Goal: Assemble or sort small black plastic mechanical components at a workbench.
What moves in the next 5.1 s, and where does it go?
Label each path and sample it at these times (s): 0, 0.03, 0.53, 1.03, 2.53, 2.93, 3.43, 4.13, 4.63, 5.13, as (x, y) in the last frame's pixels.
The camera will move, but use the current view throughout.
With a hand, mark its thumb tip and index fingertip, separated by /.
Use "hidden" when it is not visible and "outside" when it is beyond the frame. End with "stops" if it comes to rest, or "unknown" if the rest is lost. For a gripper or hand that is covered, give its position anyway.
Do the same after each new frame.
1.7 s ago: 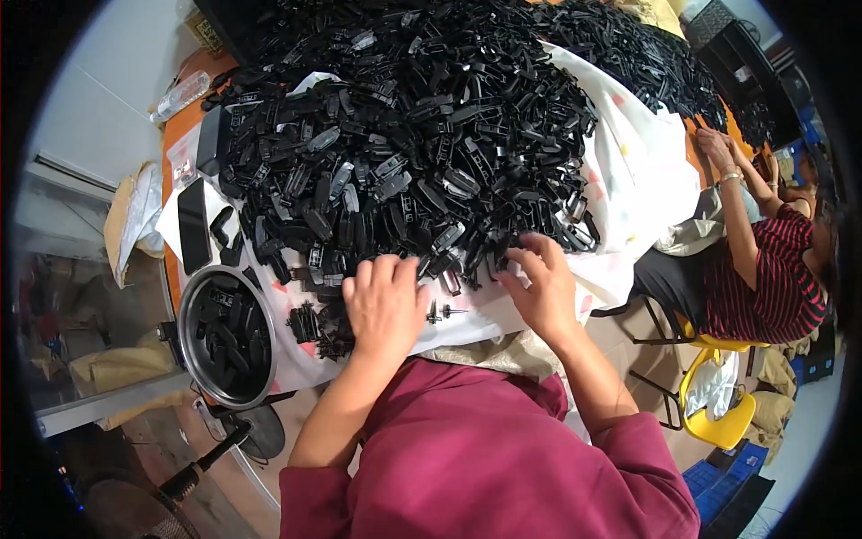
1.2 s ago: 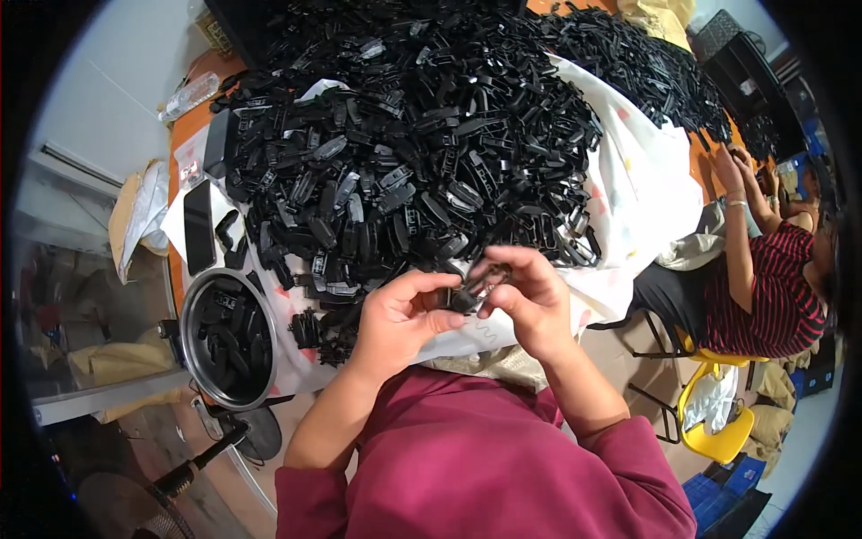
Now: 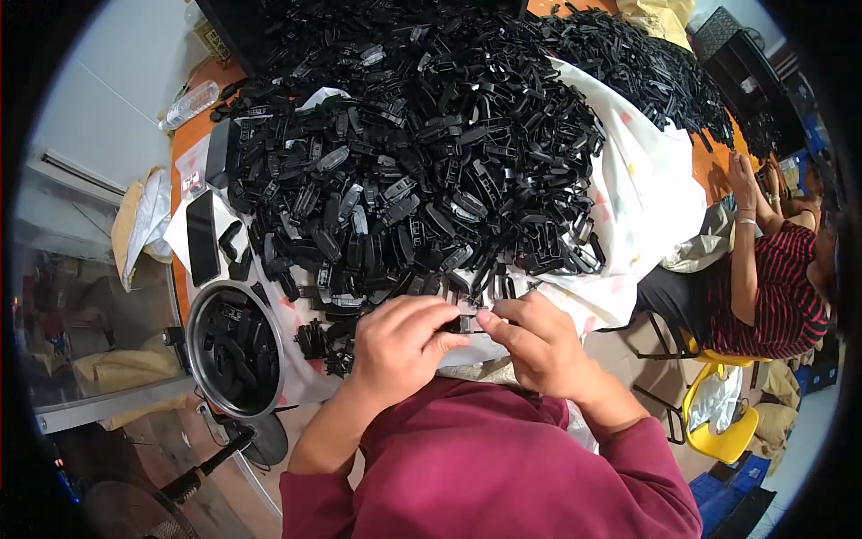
black plastic clip cover: hidden hidden hidden hidden hidden hidden (440, 308) (441, 322) (441, 353) hidden
black plastic slotted lever: hidden hidden hidden hidden hidden hidden (458, 301) (461, 321) hidden hidden
left hand: (465, 337)/(452, 307) (465, 338)/(453, 310) (432, 340)/(439, 319) (416, 315)/(420, 305) (450, 334)/(455, 317) (422, 300)/(406, 297) (434, 295)/(441, 287) (448, 332)/(442, 298) (425, 357)/(438, 337) (289, 326)/(274, 321)
right hand: (505, 333)/(486, 311) (505, 336)/(484, 314) (449, 358)/(460, 335) (451, 343)/(450, 322) (460, 343)/(468, 316) (466, 286)/(477, 272) (459, 313)/(469, 304) (481, 332)/(463, 307) (447, 368)/(450, 341) (509, 288)/(496, 276)

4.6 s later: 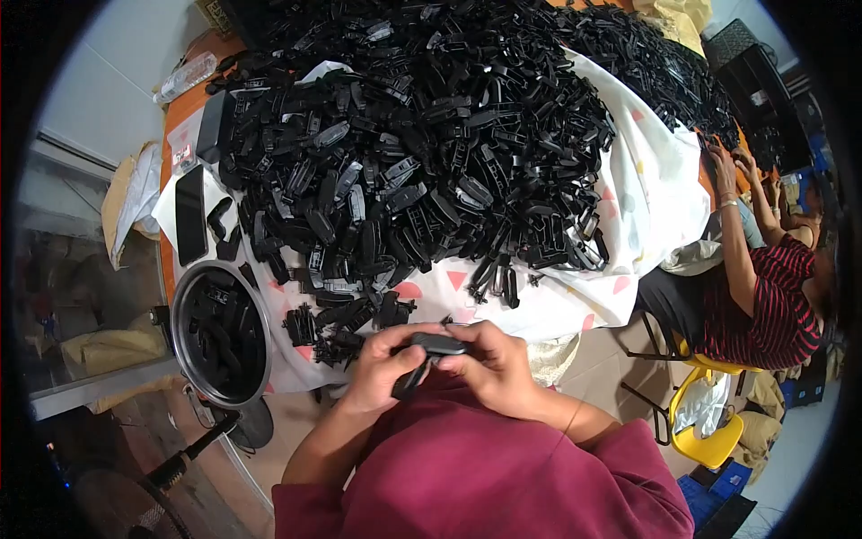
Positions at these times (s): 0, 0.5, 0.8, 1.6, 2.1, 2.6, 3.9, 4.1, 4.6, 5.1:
black plastic slotted lever: hidden (482, 267) (477, 274) (464, 316) hidden hidden hidden hidden hidden hidden
black plastic clip cover: hidden hidden hidden hidden hidden (388, 301) (440, 322) (440, 325) (447, 315) hidden
black plastic slotted lever: hidden hidden hidden hidden hidden (506, 273) (462, 322) (458, 326) hidden hidden
left hand: (422, 348)/(435, 328) (281, 310)/(265, 303) (407, 327)/(395, 320) (447, 328)/(441, 299) (444, 333)/(445, 303) (384, 317)/(375, 309) (449, 340)/(436, 310) (449, 344)/(439, 314) (430, 303)/(440, 300) (440, 268)/(441, 247)
right hand: (444, 360)/(448, 332) (510, 281)/(497, 267) (500, 285)/(498, 278) (486, 308)/(471, 302) (460, 335)/(460, 322) (505, 281)/(519, 275) (487, 334)/(473, 310) (481, 341)/(462, 320) (455, 330)/(462, 313) (482, 282)/(490, 272)

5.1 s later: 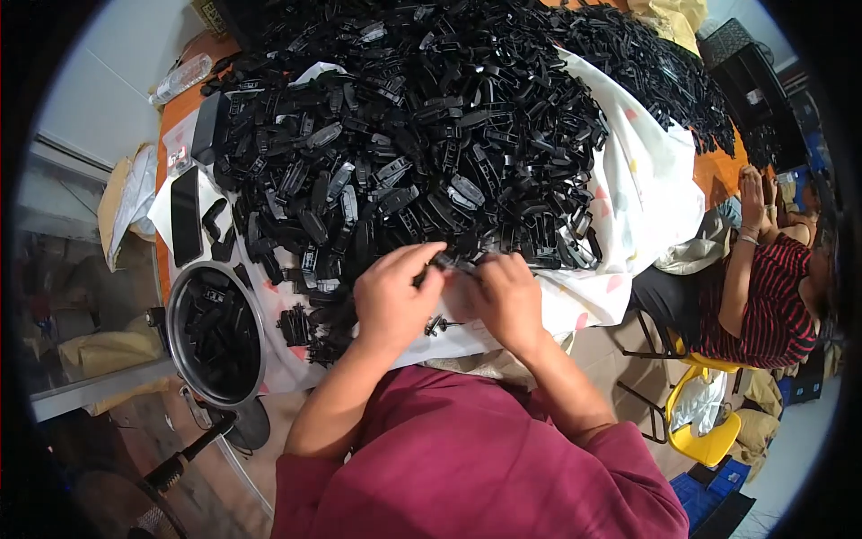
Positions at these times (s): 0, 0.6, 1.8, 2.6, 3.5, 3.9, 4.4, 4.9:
black plastic clip cover: (442, 261) (449, 285) (210, 319) hidden hidden hidden hidden hidden
black plastic clip cover: hidden hidden hidden hidden (451, 302) (446, 321) (450, 324) (434, 323)
black plastic slotted lever: hidden hidden hidden (518, 275) (474, 297) (467, 322) hidden hidden
left hand: (432, 269)/(433, 247) (449, 300)/(437, 267) (242, 313)/(227, 300) (460, 255)/(460, 247) (439, 307)/(459, 279) (428, 315)/(445, 302) (420, 319)/(442, 292) (424, 319)/(435, 298)
right hand: (475, 283)/(483, 273) (504, 281)/(491, 253) (483, 291)/(491, 272) (518, 278)/(519, 267) (484, 300)/(476, 289) (486, 320)/(480, 315) (459, 327)/(464, 302) (451, 335)/(457, 315)

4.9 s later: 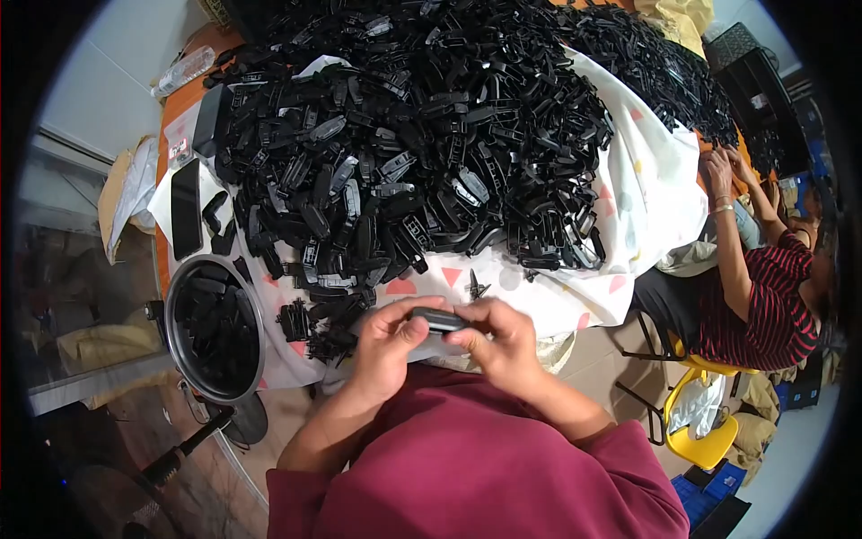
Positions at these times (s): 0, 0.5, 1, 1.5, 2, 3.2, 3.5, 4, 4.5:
black plastic clip cover: hidden hidden (426, 272) (434, 275) (438, 289) hidden hidden hidden hidden
black plastic slotted lever: hidden hidden (462, 256) (452, 290) (460, 289) hidden hidden hidden hidden
black plastic clip cover: hidden hidden hidden hidden hidden hidden hidden (468, 265) (469, 284)
black plastic slotted lever: hidden hidden hidden hidden hidden hidden (496, 244) (489, 266) (493, 281)
left hand: (427, 314)/(437, 293) (417, 252)/(399, 248) (427, 285)/(424, 257) (436, 289)/(428, 260) (447, 304)/(440, 272) (452, 220)/(423, 218) (443, 233)/(423, 225) (468, 285)/(463, 250) (471, 303)/(465, 270)
right hand: (453, 331)/(459, 311) (491, 262)/(484, 250) (481, 274)/(485, 260) (467, 307)/(457, 284) (480, 303)/(474, 274) (478, 273)/(473, 261) (493, 261)/(502, 231) (495, 282)/(491, 242) (516, 271)/(498, 261)

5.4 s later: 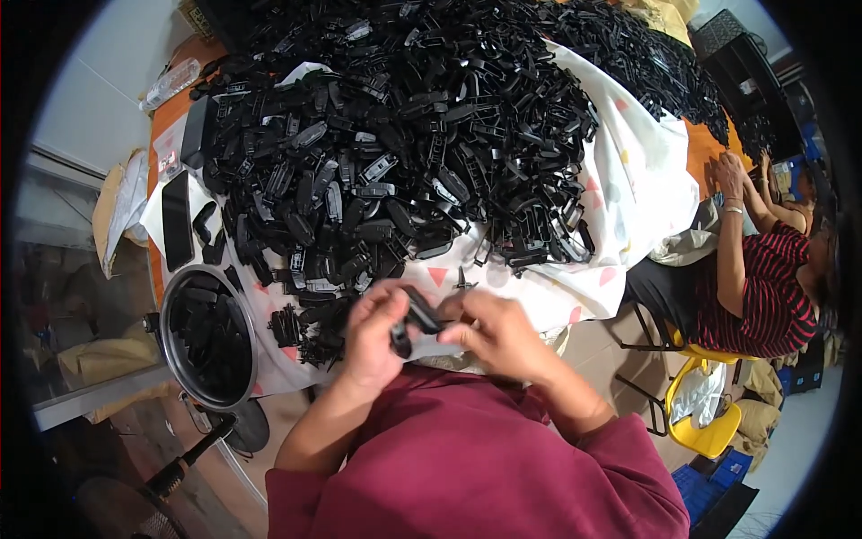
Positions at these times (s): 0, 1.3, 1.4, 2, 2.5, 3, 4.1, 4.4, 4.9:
black plastic clip cover: hidden (445, 260) (445, 260) (443, 275) (438, 282) (277, 334) hidden hidden hidden
black plastic clip cover: hidden hidden hidden hidden hidden hidden (423, 263) (417, 275) (423, 286)
black plastic slotted lever: hidden hidden hidden hidden hidden hidden (464, 254) (439, 275) (445, 286)
left hand: (399, 293)/(413, 284) (445, 275)/(433, 246) (442, 275)/(430, 245) (445, 296)/(435, 261) (448, 288)/(447, 265) (258, 345)/(251, 332) (429, 287)/(429, 236) (425, 294)/(422, 253) (427, 302)/(422, 266)
right hand: (451, 320)/(458, 304) (464, 272)/(463, 240) (471, 273)/(467, 245) (486, 288)/(473, 260) (468, 299)/(468, 270) (381, 349)/(383, 316) (460, 270)/(463, 239) (458, 288)/(452, 255) (453, 310)/(447, 280)

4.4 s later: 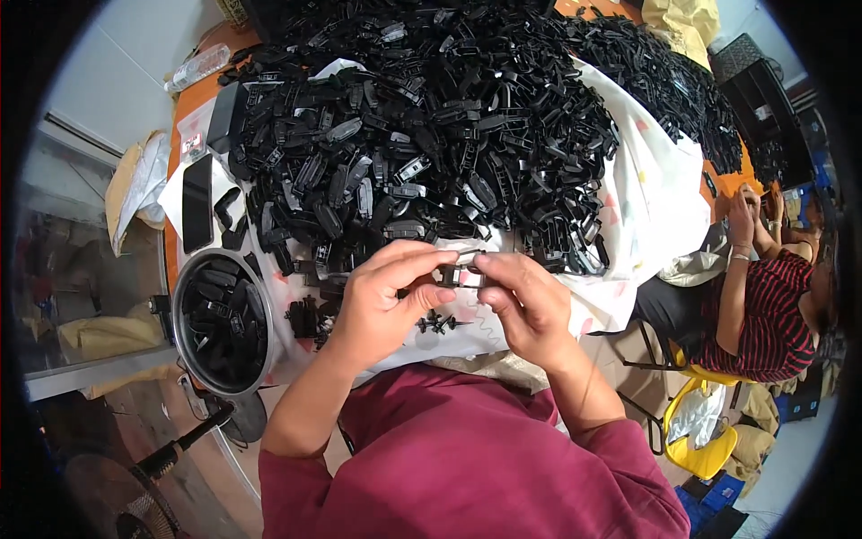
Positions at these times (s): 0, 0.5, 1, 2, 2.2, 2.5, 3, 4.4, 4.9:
black plastic clip cover: (443, 275) (447, 287) (446, 304) hidden hidden hidden hidden hidden hidden
black plastic slotted lever: (466, 276) (469, 288) (467, 303) hidden hidden hidden hidden hidden hidden
black plastic slotted lever: hidden (465, 258) (465, 258) (459, 263) (491, 261) (481, 276) (474, 250) hidden hidden
left hand: (450, 295)/(450, 255) (449, 303)/(448, 268) (450, 315)/(453, 280) (419, 292)/(412, 291) (392, 284)/(392, 278) (399, 241)/(401, 234) (452, 264)/(437, 248) (339, 252)/(337, 243) (424, 268)/(413, 246)
right hand: (482, 290)/(480, 258) (474, 312)/(471, 282) (485, 311)/(479, 287) (471, 277)/(472, 255) (486, 270)/(496, 236) (486, 281)/(487, 258) (483, 267)/(482, 233) (447, 238)/(433, 213) (466, 272)/(458, 244)

